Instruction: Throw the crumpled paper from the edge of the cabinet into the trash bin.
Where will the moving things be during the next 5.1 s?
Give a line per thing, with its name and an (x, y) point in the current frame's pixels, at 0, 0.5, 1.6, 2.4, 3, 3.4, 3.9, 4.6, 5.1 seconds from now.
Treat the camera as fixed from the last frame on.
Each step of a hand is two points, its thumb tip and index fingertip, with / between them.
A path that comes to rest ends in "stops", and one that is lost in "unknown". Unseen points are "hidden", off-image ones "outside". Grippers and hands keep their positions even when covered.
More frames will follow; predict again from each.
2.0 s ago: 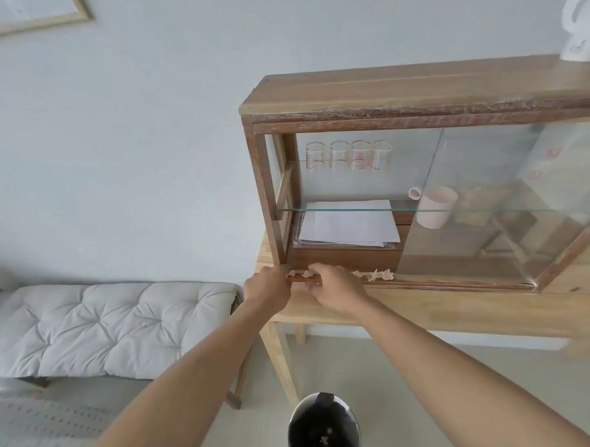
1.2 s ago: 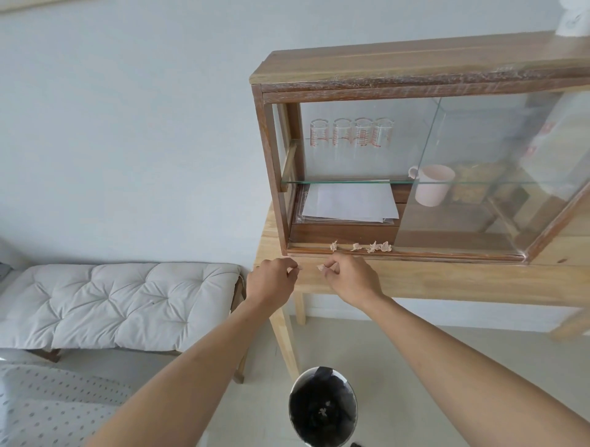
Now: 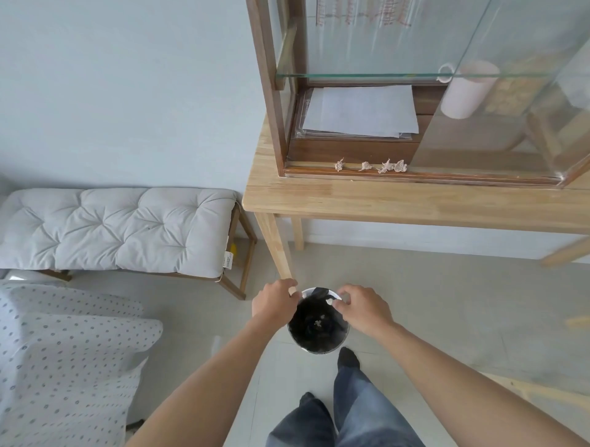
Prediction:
crumpled paper scrap: (339, 165) (339, 165) (339, 165) (326, 172) (295, 233) (287, 269) (296, 283) hidden hidden
crumpled paper scrap: (366, 166) (366, 166) (366, 166) (358, 171) (354, 231) (334, 273) (333, 295) hidden hidden
left hand: (297, 288)/(296, 281) (297, 271)/(292, 261) (331, 175)/(326, 163) (333, 169)/(333, 169) (302, 232)/(305, 230) (292, 268)/(293, 267) (299, 282)/(299, 277) (298, 257)/(296, 249) (313, 217)/(311, 207)
right hand: (334, 299)/(336, 296) (343, 278)/(345, 271) (366, 173)/(365, 165) (365, 170)/(360, 174) (342, 229)/(341, 234) (335, 273)/(339, 280) (336, 291)/(336, 293) (346, 267)/(347, 263) (380, 221)/(376, 221)

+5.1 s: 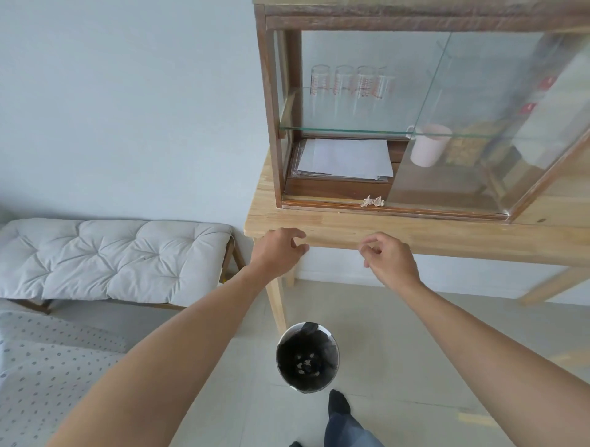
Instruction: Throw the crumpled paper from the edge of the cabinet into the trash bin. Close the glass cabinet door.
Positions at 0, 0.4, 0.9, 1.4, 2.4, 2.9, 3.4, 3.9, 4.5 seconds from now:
crumpled paper scrap: (367, 201) (367, 201) (367, 201) (368, 203) (306, 290) (303, 323) hidden hidden hidden
crumpled paper scrap: (379, 202) (379, 202) (379, 202) (379, 206) (334, 290) (317, 328) hidden hidden hidden
left hand: (305, 241)/(304, 233) (335, 215)/(332, 206) (367, 202)/(367, 194) (362, 201)/(364, 199) (308, 285)/(308, 288) (300, 303)/(300, 298) (295, 271)/(296, 267) (303, 223)/(303, 214) (287, 184)/(275, 168)
right hand: (362, 245)/(360, 246) (376, 212)/(374, 212) (377, 202)/(376, 193) (379, 206)/(377, 205) (333, 292)/(332, 292) (328, 313)/(327, 306) (337, 282)/(338, 276) (369, 219)/(367, 216) (422, 161)/(430, 116)

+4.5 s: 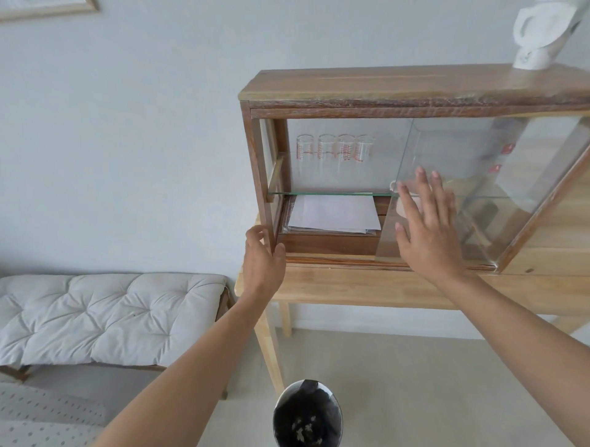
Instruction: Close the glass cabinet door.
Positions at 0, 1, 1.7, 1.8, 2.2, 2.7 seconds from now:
sliding glass cabinet door: (456, 194) (405, 191) (407, 190) (407, 190) (395, 190) (341, 188)
left hand: (277, 245)/(265, 230) (287, 251)/(257, 218) (292, 251)/(254, 216) stops
right hand: (404, 221)/(407, 182) (349, 216)/(348, 173) (396, 227)/(402, 177) (406, 230)/(412, 179) (387, 231)/(385, 180) (338, 230)/(330, 180)

